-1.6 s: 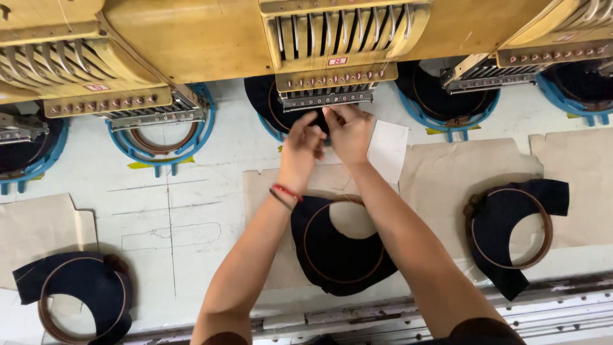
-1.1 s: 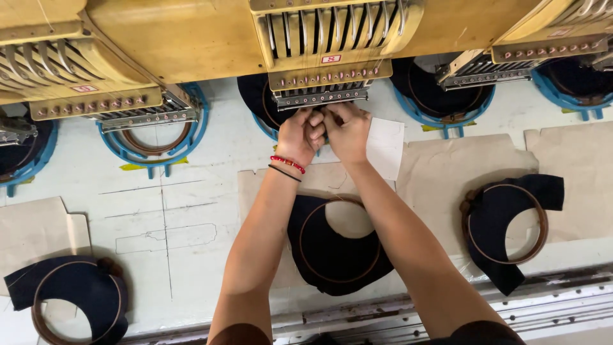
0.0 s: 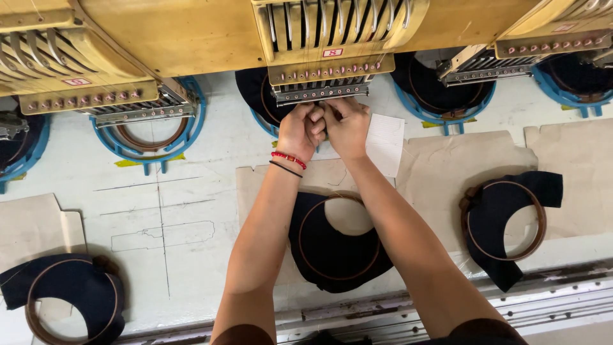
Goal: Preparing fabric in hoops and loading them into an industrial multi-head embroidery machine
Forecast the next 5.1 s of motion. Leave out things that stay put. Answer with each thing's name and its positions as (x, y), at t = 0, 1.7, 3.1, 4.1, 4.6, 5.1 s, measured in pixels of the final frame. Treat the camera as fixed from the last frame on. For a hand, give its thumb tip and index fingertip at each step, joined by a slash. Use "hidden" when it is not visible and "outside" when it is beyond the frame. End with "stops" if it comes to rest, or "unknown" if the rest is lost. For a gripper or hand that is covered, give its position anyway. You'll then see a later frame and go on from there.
left hand: (313, 104)/(312, 104) outside outside outside outside outside
right hand: (326, 104)/(324, 105) outside outside outside outside outside

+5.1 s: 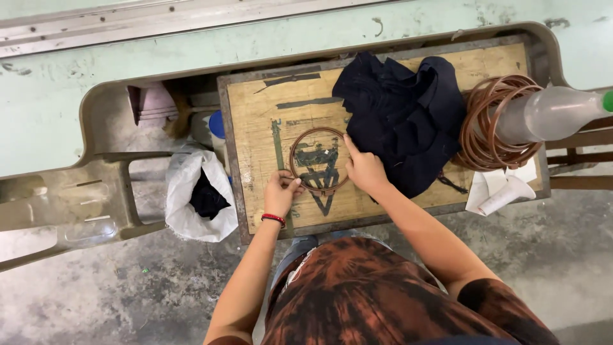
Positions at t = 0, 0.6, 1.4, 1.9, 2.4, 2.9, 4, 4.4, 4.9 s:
brown inner hoop ring: (321, 159) (317, 160) (269, 123) stops
curved navy fabric piece: hidden hidden hidden hidden (427, 182) (328, 173) (317, 174) stops
left hand: (298, 180)/(290, 175) (299, 183)/(287, 159) (266, 153)/(270, 152) (287, 169)/(291, 164) (290, 189)/(294, 183) (311, 178)/(290, 162) (291, 161)/(288, 146) (273, 143)/(275, 141) (291, 166)/(300, 155)
right hand: (349, 164)/(344, 137) (341, 163)/(339, 136) (440, 159)/(447, 162) (425, 177)/(435, 181) (440, 180)/(453, 174) (352, 172)/(363, 144) (338, 173)/(327, 162) stops

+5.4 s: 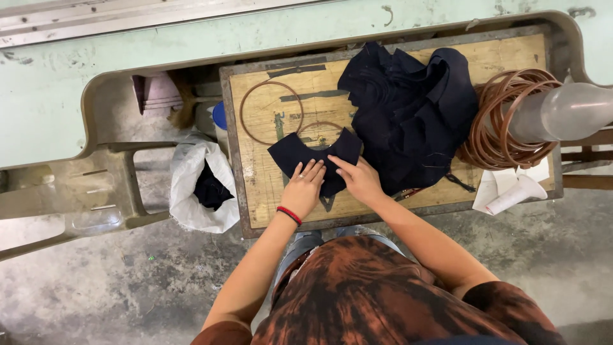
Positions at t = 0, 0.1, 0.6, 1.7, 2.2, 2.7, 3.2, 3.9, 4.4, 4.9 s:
brown inner hoop ring: (271, 112) (271, 112) (271, 112) (317, 154) (318, 153) (320, 153) (321, 154) (320, 159) (322, 161) (325, 164)
left hand: (324, 180)/(326, 166) (323, 180)/(326, 166) (321, 180)/(316, 161) (299, 184)/(308, 179) (311, 186)/(286, 147) (313, 191)/(290, 150) (314, 192)/(288, 153) (319, 203)/(327, 175) (320, 203)/(329, 179) (313, 195)/(319, 187)
right hand: (339, 170)/(331, 155) (339, 169)/(330, 154) (322, 180)/(324, 160) (358, 147)/(353, 138) (337, 174)/(347, 141) (337, 182)/(348, 140) (335, 184)/(349, 141) (331, 196)/(325, 185) (342, 188)/(335, 175) (345, 189)/(333, 183)

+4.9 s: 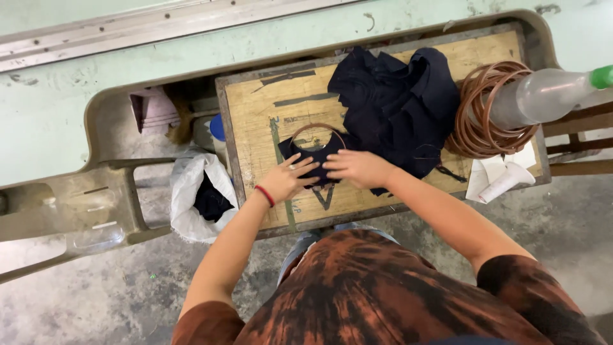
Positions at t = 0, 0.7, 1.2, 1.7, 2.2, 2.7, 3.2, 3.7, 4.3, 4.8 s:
brown outer hoop ring: (318, 154) (317, 153) (432, 283) outside outside hidden hidden hidden hidden hidden
brown inner hoop ring: (318, 154) (318, 154) (444, 296) outside outside hidden hidden hidden hidden hidden
curved navy fabric piece: (317, 165) (311, 163) (433, 290) outside outside hidden hidden hidden hidden hidden
brown outer hoop ring: hidden hidden hidden hidden hidden hidden hidden hidden (602, 70) (372, 151)
brown inner hoop ring: hidden hidden hidden hidden hidden hidden hidden hidden (602, 70) (373, 151)
left hand: (309, 189)/(315, 181) (289, 170)/(267, 149) outside (459, 314)/(483, 300) (404, 316)/(411, 295) (351, 281)/(350, 262) (278, 242)/(277, 224) (284, 215)/(283, 198) (314, 196)/(313, 180) (326, 174)/(317, 152)
right hand: (340, 180)/(328, 175) (322, 184)/(324, 183) (396, 226)/(393, 211) outside outside (465, 267)/(461, 257) (450, 134)/(466, 129) (456, 131)/(463, 131) (565, 99)/(568, 99) (410, 135)/(403, 114)

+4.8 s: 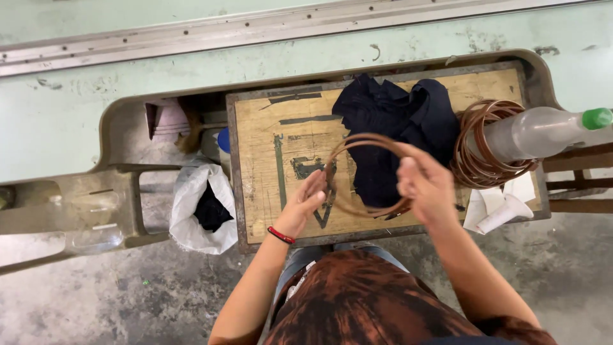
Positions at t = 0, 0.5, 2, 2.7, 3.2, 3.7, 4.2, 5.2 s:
brown outer hoop ring: (370, 175) (331, 195) (318, 176) stops
brown inner hoop ring: (370, 175) (332, 194) (317, 174) (319, 173) (289, 146) (274, 132) stops
curved navy fabric piece: hidden hidden hidden hidden hidden hidden (442, 104) (369, 163)
larger navy fabric piece: hidden hidden hidden hidden hidden (432, 116) (449, 98) (399, 176)
left hand: (324, 194)/(317, 172) (301, 197)/(303, 189) (299, 194)/(285, 175) (312, 204)/(311, 201) (289, 175)/(289, 172) (279, 160)/(277, 157) (297, 169)/(298, 162) (367, 193)/(344, 142)
right hand: (406, 162)/(400, 142) (360, 183)/(353, 180) (339, 183)/(343, 156) (344, 182)/(344, 156) (402, 139)/(395, 128) (433, 127)/(438, 127) (488, 72)/(485, 79) (411, 155)/(409, 163)

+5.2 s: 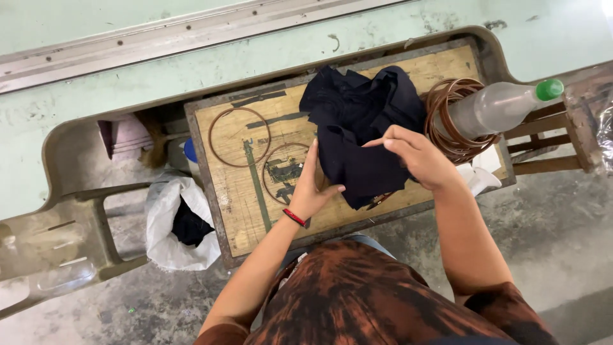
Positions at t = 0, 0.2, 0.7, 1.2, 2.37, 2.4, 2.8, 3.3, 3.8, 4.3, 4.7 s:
brown inner hoop ring: (239, 136) (239, 136) (239, 136) (239, 136) (239, 136) (239, 136) (239, 136) (239, 136) (239, 136) (224, 140) (290, 172)
curved navy fabric piece: (343, 158) (343, 162) (323, 150) (289, 162) (294, 190) (294, 190) (293, 185) stops
larger navy fabric piece: (374, 168) (385, 166) (403, 151) (380, 127) stops
left hand: (345, 187)/(314, 138) (343, 177)/(318, 136) (297, 171)/(302, 151) (282, 178)/(287, 160) (288, 205)/(281, 183) (288, 204)/(281, 183) (291, 198)/(278, 176) (307, 214)/(297, 182) (300, 197)/(289, 176) (234, 171)/(237, 163) (280, 204)/(289, 198)
right hand: (383, 145)/(382, 154) (398, 141)/(399, 148) (434, 115)/(433, 123) (373, 122)/(376, 123) (312, 192)/(306, 183) (313, 191)/(306, 181) (312, 183)/(305, 173) (317, 177)/(309, 155) (304, 200)/(297, 184) (307, 195)/(296, 183) (334, 163)/(319, 151)

